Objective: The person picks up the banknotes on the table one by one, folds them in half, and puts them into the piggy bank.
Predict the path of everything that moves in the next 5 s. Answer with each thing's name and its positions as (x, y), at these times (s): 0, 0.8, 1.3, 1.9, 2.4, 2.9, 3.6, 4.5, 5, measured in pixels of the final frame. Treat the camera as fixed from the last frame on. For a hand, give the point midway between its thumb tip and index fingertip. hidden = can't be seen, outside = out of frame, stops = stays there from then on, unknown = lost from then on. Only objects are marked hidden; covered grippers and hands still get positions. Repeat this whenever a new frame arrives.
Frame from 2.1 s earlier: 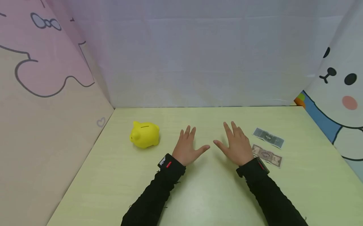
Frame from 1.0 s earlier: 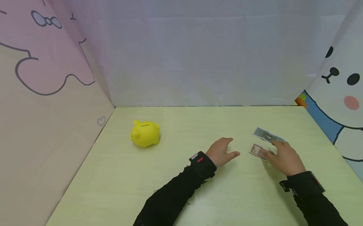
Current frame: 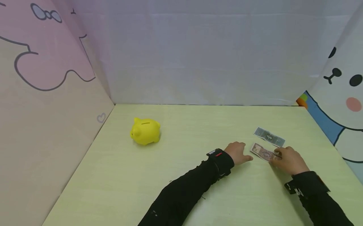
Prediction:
pinkish-brown banknote: (265, 153) (264, 154) (264, 156) (262, 155) (260, 153) (254, 147) (240, 138) (216, 132) (209, 131)
left hand: (248, 152) (251, 155) (252, 158) (248, 153) (245, 147) (239, 143) (226, 135) (203, 131) (196, 131)
right hand: (272, 157) (271, 158) (268, 156) (265, 153) (264, 148) (260, 142) (247, 138) (223, 133) (217, 131)

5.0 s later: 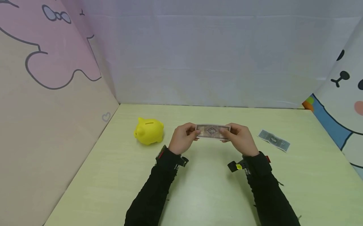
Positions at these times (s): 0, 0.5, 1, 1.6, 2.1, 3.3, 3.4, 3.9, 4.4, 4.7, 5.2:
left hand: (199, 132) (197, 131) (198, 128) (201, 127) (206, 129) (210, 135) (210, 135) (208, 134) (208, 134) (207, 134) (207, 132)

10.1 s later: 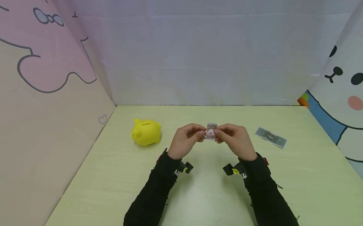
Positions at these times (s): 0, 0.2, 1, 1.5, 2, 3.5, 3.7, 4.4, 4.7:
left hand: (205, 132) (206, 133) (209, 135) (210, 136) (210, 137) (210, 138) (210, 138) (210, 138) (207, 134)

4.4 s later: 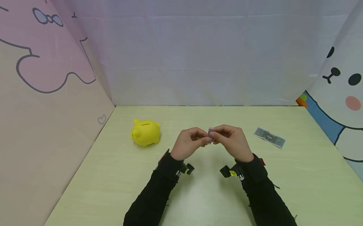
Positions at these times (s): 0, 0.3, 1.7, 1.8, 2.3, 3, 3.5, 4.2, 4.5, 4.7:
yellow piggy bank: (146, 132) (146, 132) (146, 132) (146, 132) (146, 132) (147, 132) (152, 133) (164, 133) (169, 135) (172, 135)
left hand: (209, 138) (207, 134) (151, 116) (149, 116) (138, 121) (140, 125) (146, 125) (158, 126) (163, 128) (167, 128)

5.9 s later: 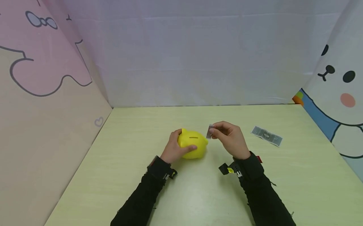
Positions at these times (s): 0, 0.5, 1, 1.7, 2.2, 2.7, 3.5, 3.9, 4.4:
pinkish-brown banknote: (209, 132) (207, 133) (204, 136) (203, 137) (202, 138) (202, 139) (201, 140) hidden hidden
yellow piggy bank: (192, 144) (198, 147) stops
left hand: (189, 138) (194, 140) stops
right hand: (209, 130) (207, 132) (203, 135) (202, 136) (201, 138) (201, 138) (201, 140) stops

